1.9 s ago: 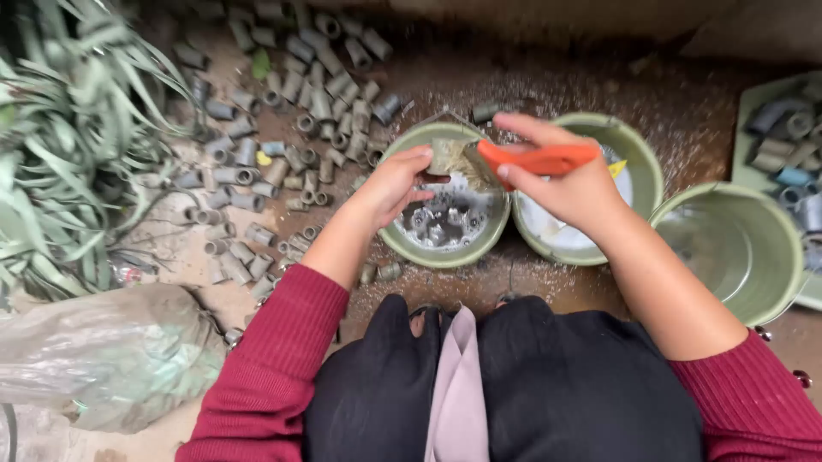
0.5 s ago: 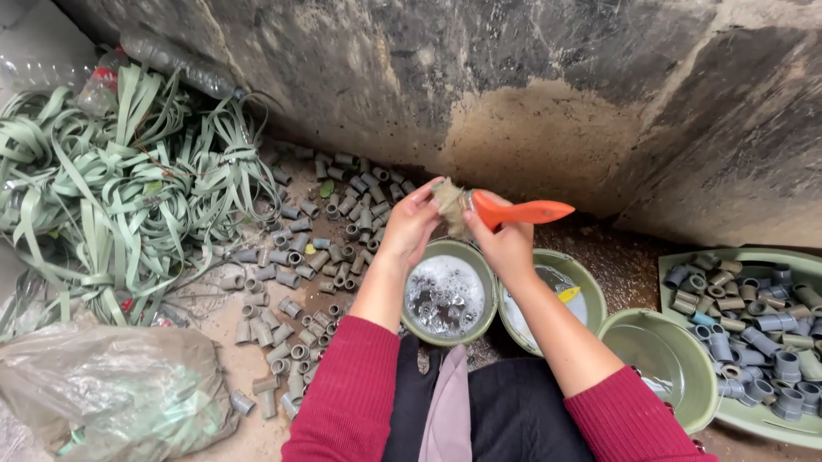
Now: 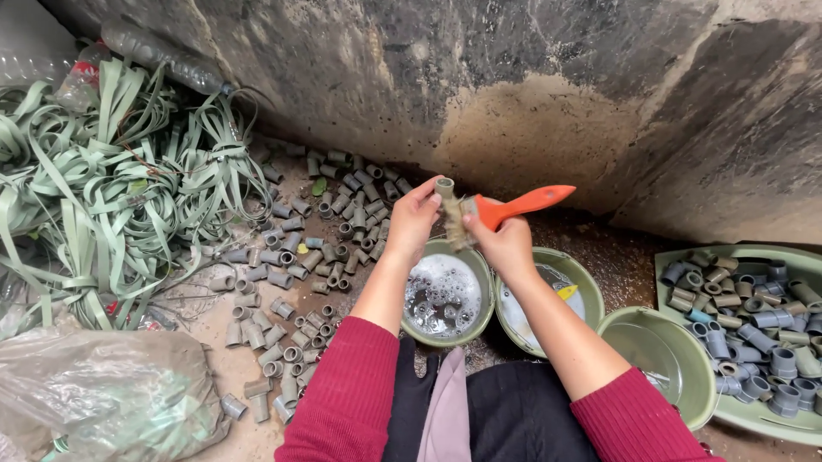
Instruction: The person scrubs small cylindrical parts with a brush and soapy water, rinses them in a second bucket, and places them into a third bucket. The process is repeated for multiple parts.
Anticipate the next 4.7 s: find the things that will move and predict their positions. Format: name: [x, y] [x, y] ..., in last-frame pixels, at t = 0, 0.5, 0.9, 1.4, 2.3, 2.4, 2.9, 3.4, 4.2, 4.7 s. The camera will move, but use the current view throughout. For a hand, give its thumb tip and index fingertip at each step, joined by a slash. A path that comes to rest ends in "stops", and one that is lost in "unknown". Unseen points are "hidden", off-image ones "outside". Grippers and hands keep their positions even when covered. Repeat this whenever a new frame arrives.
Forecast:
orange-handled paintbrush: [503, 210] [506, 209] [515, 208] [504, 225] [505, 220] [492, 220] [489, 242] [495, 230] [506, 214] [518, 207]
gray-green plastic tee fitting: [448, 199] [443, 189] [443, 192] [436, 196] [452, 184] [452, 182] [447, 186] [449, 184] [443, 194] [442, 194]
left hand: [439, 197]/[442, 176] [440, 187]/[449, 174] [435, 186]/[448, 176] [427, 187]/[444, 189] [450, 183]/[458, 168] [452, 182]/[458, 164] [446, 181]/[450, 182] [440, 182]/[452, 184] [431, 190]/[447, 184] [436, 187]/[449, 176]
right hand: [466, 220]/[481, 201] [462, 208]/[479, 186] [470, 213]/[488, 192] [466, 220]/[474, 197] [481, 200]/[473, 206] [489, 197]/[482, 209] [467, 215]/[463, 195] [469, 210]/[479, 183] [472, 211]/[485, 192] [479, 210]/[493, 196]

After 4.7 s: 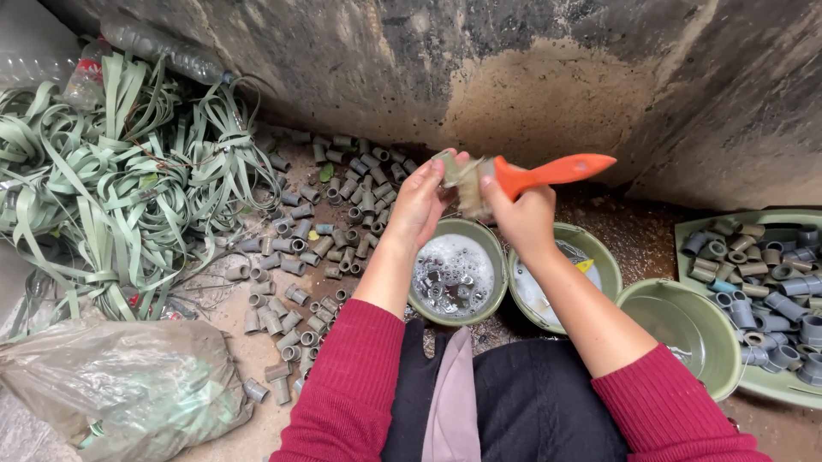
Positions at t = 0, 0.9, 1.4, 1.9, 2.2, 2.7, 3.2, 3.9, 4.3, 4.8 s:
orange-handled paintbrush: [528, 177] [496, 213] [488, 206] [520, 188] [542, 185] [524, 200] [511, 218] [517, 194] [526, 198] [547, 196]
gray-green plastic tee fitting: [448, 168] [441, 176] [442, 172] [452, 175] [456, 179] [441, 180] [457, 198] [456, 188] [458, 193] [446, 179]
left hand: [441, 160]/[454, 149] [438, 156]/[455, 164] [427, 158]/[444, 163] [451, 171]/[461, 152] [448, 167]/[463, 153] [428, 164]/[447, 165] [448, 168]/[461, 181] [461, 195]/[454, 161] [463, 204]/[465, 167] [440, 171]/[447, 164]
right hand: [487, 183]/[502, 168] [461, 201]/[464, 179] [471, 204]/[471, 185] [476, 193]/[493, 175] [494, 181]/[514, 168] [487, 195]/[490, 179] [481, 216]/[472, 200] [493, 194]/[502, 182] [494, 198]/[497, 180] [497, 184]/[512, 177]

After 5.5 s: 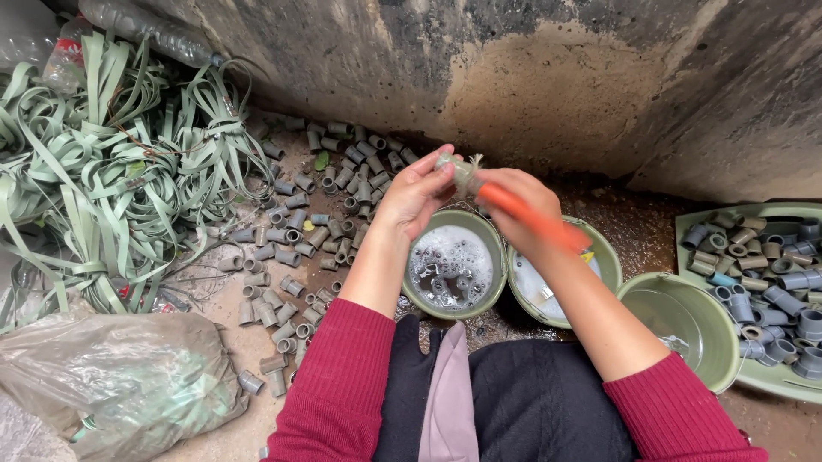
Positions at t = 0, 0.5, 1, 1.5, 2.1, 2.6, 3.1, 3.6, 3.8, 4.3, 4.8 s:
orange-handled paintbrush: [519, 209] [517, 186] [535, 209] [525, 202] [532, 184] [522, 195] [510, 205] [527, 196] [511, 198] [524, 199] [529, 202]
gray-green plastic tee fitting: [451, 168] [468, 168] [457, 185] [459, 173] [459, 167] [454, 179] [456, 186] [458, 183] [450, 166] [453, 189] [456, 188]
left hand: [456, 165]/[453, 147] [480, 185]/[460, 164] [465, 161]/[460, 181] [456, 153]/[457, 170] [457, 160]/[458, 164] [448, 170]/[453, 178] [451, 172]/[461, 171] [458, 196]/[458, 170] [446, 177]/[444, 154] [451, 202]/[450, 175] [454, 204]/[459, 178]
right hand: [476, 200]/[476, 178] [521, 164]/[500, 179] [488, 205]/[486, 180] [507, 183]/[507, 163] [510, 184]/[515, 193] [488, 184]/[494, 168] [480, 194]/[484, 172] [493, 186]/[494, 190] [500, 207]/[506, 210] [503, 199]/[506, 181] [493, 198]/[495, 203]

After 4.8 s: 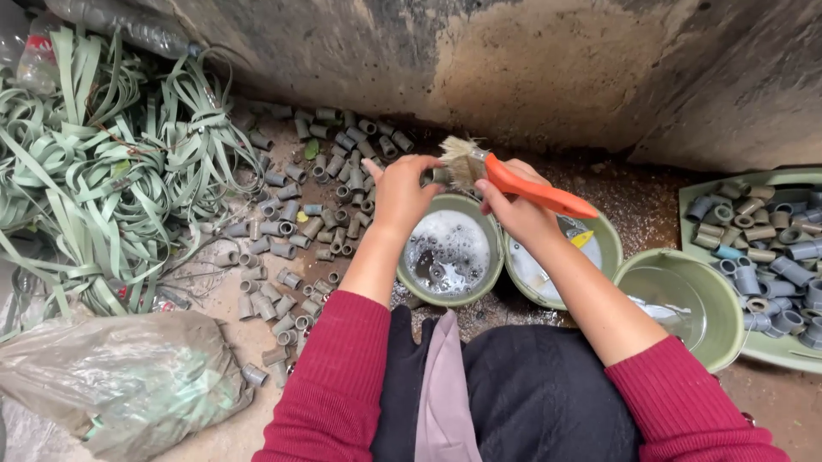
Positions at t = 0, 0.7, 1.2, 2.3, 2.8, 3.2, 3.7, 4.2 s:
orange-handled paintbrush: [518, 185] [513, 192] [519, 181] [557, 208] [548, 198] [540, 203] [530, 203] [504, 213]
gray-green plastic pipe fitting: hidden hidden hidden hidden [437, 239] [441, 248] [449, 241] [444, 223]
left hand: [439, 191]/[443, 164] [435, 188]/[438, 164] [442, 171]/[429, 157] [422, 272]/[422, 272] [448, 249]/[442, 231] [450, 263]/[448, 243] [458, 249]/[459, 231] [450, 235]/[445, 213]
right hand: [480, 183]/[483, 188] [488, 195]/[489, 178] [494, 186]/[509, 181] [502, 206]/[516, 203] [499, 201]/[511, 199] [498, 207]/[502, 199] [497, 199]/[498, 189] [481, 215]/[480, 198]

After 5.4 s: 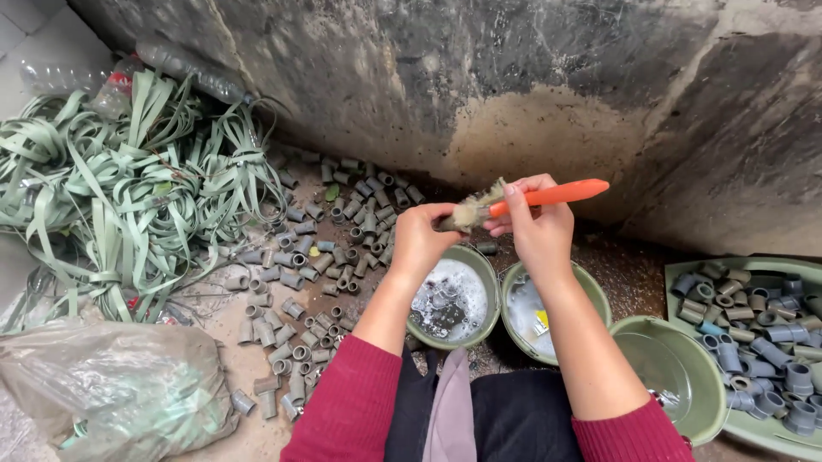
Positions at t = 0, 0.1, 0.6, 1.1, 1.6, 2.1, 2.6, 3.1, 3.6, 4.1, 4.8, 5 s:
orange-handled paintbrush: [532, 199] [527, 203] [538, 208] [531, 213] [506, 223] [516, 215] [518, 223] [516, 234] [497, 240] [530, 216] [494, 238] [498, 234]
gray-green plastic pipe fitting: [452, 222] [455, 221] [444, 223] [448, 231] [449, 225] [440, 218] [443, 212] [440, 218] [437, 225] [447, 219] [434, 204] [440, 199]
left hand: [468, 237]/[464, 210] [467, 236]/[462, 207] [455, 239]/[451, 210] [456, 250]/[457, 221] [462, 236]/[459, 210] [457, 227]/[449, 204] [455, 224]/[447, 200] [451, 228]/[446, 204] [437, 237]/[448, 213] [456, 232]/[457, 206] [429, 202]/[450, 205] [436, 197]/[450, 199]
right hand: [514, 187]/[514, 198] [512, 187]/[515, 200] [523, 193]/[513, 204] [507, 211]/[507, 204] [477, 226]/[484, 209] [493, 214]/[498, 205] [495, 222]/[500, 213] [489, 233]/[490, 223] [475, 242]/[471, 233] [506, 211]/[511, 207] [478, 243]/[469, 235] [471, 235]/[477, 214]

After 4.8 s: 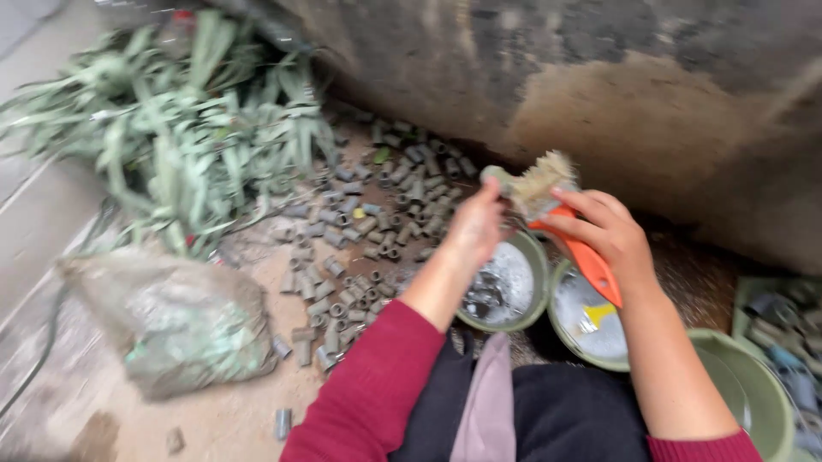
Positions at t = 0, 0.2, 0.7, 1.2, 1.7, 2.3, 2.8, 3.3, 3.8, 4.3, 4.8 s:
orange-handled paintbrush: [570, 227] [575, 224] [612, 213] [588, 228] [626, 218] [669, 224] [633, 233] [623, 228] [593, 235] [604, 198] [585, 209]
gray-green plastic pipe fitting: [497, 181] [506, 176] [525, 181] [513, 175] [515, 212] hidden hidden hidden hidden hidden hidden
blue-gray plastic tee fitting: hidden hidden hidden hidden hidden hidden hidden [499, 264] [529, 223] [540, 194] [509, 208]
left hand: [494, 178]/[514, 183] [503, 174]/[516, 177] [531, 177]/[540, 172] [510, 169]/[522, 167] [529, 214]/[516, 227] [513, 312]/[505, 305] [472, 309]/[472, 309] [500, 279]/[511, 258] [526, 242]/[532, 211] [540, 186]/[537, 173] [521, 212]/[516, 186]
right hand: [550, 230]/[542, 221] [543, 220]/[554, 198] [585, 203]/[594, 189] [566, 224]/[575, 211] [603, 214]/[612, 201] [648, 210]/[646, 199] [607, 222]/[608, 212] [603, 219]/[602, 209] [579, 240]/[581, 224] [580, 195]/[584, 187] [569, 207]/[569, 197]

